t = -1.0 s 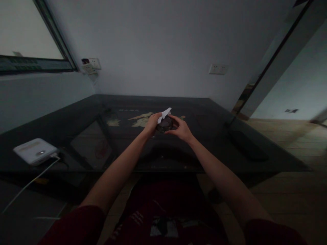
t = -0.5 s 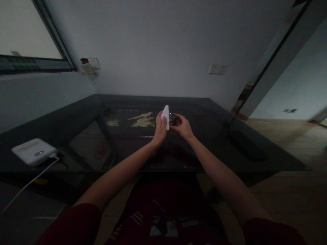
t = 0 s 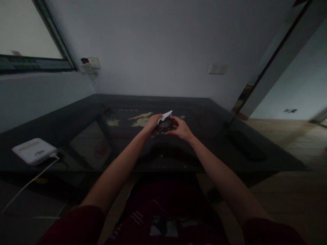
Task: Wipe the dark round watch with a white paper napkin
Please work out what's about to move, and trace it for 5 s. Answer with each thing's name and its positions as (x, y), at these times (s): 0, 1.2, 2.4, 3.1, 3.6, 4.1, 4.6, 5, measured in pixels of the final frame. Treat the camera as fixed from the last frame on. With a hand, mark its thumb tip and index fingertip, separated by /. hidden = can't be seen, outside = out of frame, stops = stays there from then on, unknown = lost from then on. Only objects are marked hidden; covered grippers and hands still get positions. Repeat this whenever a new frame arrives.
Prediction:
dark round watch: (165, 125) (174, 120) (168, 123) (170, 126) (175, 118) (168, 123) (177, 117) (169, 122)
left hand: (163, 116)/(164, 117) (165, 116)/(166, 112) (163, 114)/(165, 116) (167, 119)/(170, 120) (166, 117)/(166, 111) (165, 115)/(167, 116) (169, 116)/(168, 110) (163, 111)/(166, 116)
right hand: (164, 135)/(166, 119) (168, 127)/(172, 113) (167, 132)/(168, 115) (169, 135)/(168, 119) (170, 125)/(174, 111) (167, 132)/(168, 115) (171, 123)/(175, 111) (168, 131)/(169, 114)

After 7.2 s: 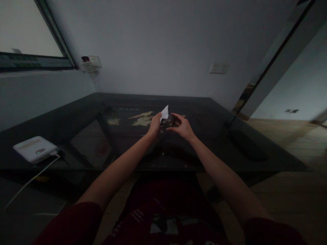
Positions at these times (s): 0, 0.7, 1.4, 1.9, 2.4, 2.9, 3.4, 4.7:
dark round watch: (168, 122) (177, 119) (168, 123) (179, 117) (166, 124) (177, 121) (166, 125) (168, 119)
left hand: (161, 112)/(165, 114) (167, 117)/(165, 111) (163, 116)/(166, 117) (164, 111)/(167, 109) (163, 115)/(165, 117) (165, 118)/(164, 113) (164, 116)/(166, 118) (160, 113)/(164, 114)
right hand: (166, 130)/(168, 114) (169, 125)/(173, 112) (166, 132)/(167, 116) (171, 122)/(175, 110) (166, 133)/(166, 117) (168, 128)/(171, 114) (167, 132)/(167, 116) (167, 124)/(169, 114)

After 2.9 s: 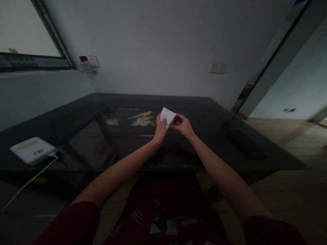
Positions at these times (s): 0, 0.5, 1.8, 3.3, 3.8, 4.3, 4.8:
dark round watch: (176, 120) (166, 125) (167, 119) (176, 120) (180, 117) (178, 118) (179, 121)
white paper napkin: (168, 116) (167, 117) (163, 112) (171, 116) (176, 116) (173, 116) (176, 117)
left hand: (164, 118)/(163, 113) (163, 116)/(165, 118) (159, 113)/(163, 114) (169, 114)/(173, 110) (173, 119)/(173, 112) (171, 116)/(174, 111) (172, 117)/(175, 110)
right hand: (167, 128)/(170, 113) (166, 132)/(166, 116) (166, 124)/(168, 114) (169, 122)/(171, 115) (177, 116)/(176, 112) (173, 118)/(174, 112) (173, 118)/(173, 115)

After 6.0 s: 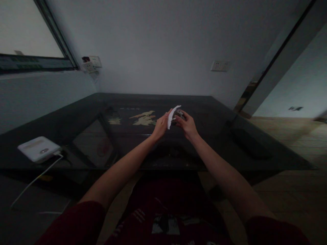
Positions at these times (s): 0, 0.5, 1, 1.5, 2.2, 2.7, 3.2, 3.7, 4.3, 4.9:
dark round watch: (178, 116) (181, 122) (185, 120) (181, 118) (180, 118) (179, 118) (178, 119) (187, 119) (181, 121) (183, 115)
white paper napkin: (172, 115) (178, 117) (179, 121) (175, 119) (175, 117) (182, 122) (174, 116) (181, 119) (176, 119) (178, 119)
left hand: (168, 112)/(174, 110) (172, 115)/(175, 108) (174, 118)/(177, 111) (172, 116)/(175, 112) (172, 114)/(175, 110) (176, 121)/(179, 111) (169, 113)/(174, 109) (175, 118)/(178, 111) (170, 114)/(175, 109) (173, 117)/(176, 113)
right hand: (174, 116)/(176, 111) (173, 118)/(173, 115) (181, 113)/(178, 113) (181, 113)/(178, 114) (180, 113)/(176, 115) (183, 112)/(180, 113) (174, 120)/(174, 115) (184, 112)/(181, 112) (173, 123)/(173, 119) (183, 111)/(181, 112)

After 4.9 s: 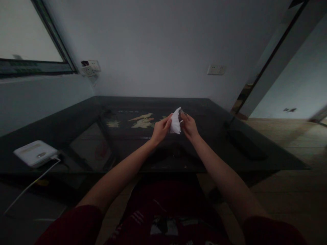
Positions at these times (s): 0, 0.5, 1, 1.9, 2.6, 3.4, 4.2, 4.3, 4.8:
dark round watch: (181, 117) (181, 123) (182, 118) (175, 122) (179, 121) (179, 120) (179, 117) (179, 116) (202, 118)
white paper napkin: (176, 121) (176, 121) (176, 120) (171, 119) (174, 121) (174, 120) (164, 117) (165, 119) (170, 128)
left hand: (171, 120)/(174, 115) (171, 119)/(173, 112) (171, 119)/(174, 117) (166, 117)/(171, 114) (170, 118)/(173, 114) (171, 119)/(175, 121) (162, 119)/(165, 119) (164, 121)/(165, 120) (167, 127)/(168, 123)
right hand: (181, 114)/(178, 114) (172, 122)/(171, 120) (178, 115)/(177, 115) (170, 122)/(170, 119) (173, 122)/(172, 119) (176, 118)/(177, 119) (182, 112)/(183, 113) (183, 111)/(184, 112) (200, 116)/(202, 112)

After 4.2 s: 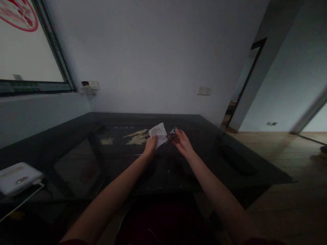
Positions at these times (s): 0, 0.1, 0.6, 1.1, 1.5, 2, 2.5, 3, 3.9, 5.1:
dark round watch: (173, 135) (173, 134) (194, 135) (190, 142) stops
white paper napkin: (158, 134) (160, 136) (165, 145) (167, 147) (167, 148) (168, 148) (172, 150) (185, 157) (197, 165) (199, 164)
left hand: (157, 136)/(159, 135) (158, 138)/(160, 136) (162, 144)/(163, 139) (163, 145)/(164, 140) (164, 146)/(165, 140) (166, 145)/(166, 142) (168, 145)/(163, 134) (179, 154)/(182, 148) (190, 172)/(190, 160) (158, 136)/(160, 135)
right hand: (176, 130)/(177, 130) (177, 129)/(177, 129) (192, 133)/(194, 129) (185, 145)/(187, 137) (184, 146)/(186, 137) (183, 146)/(186, 138) (189, 139)/(190, 137) (193, 160)/(191, 155) (204, 165)/(198, 159) (154, 135)/(152, 134)

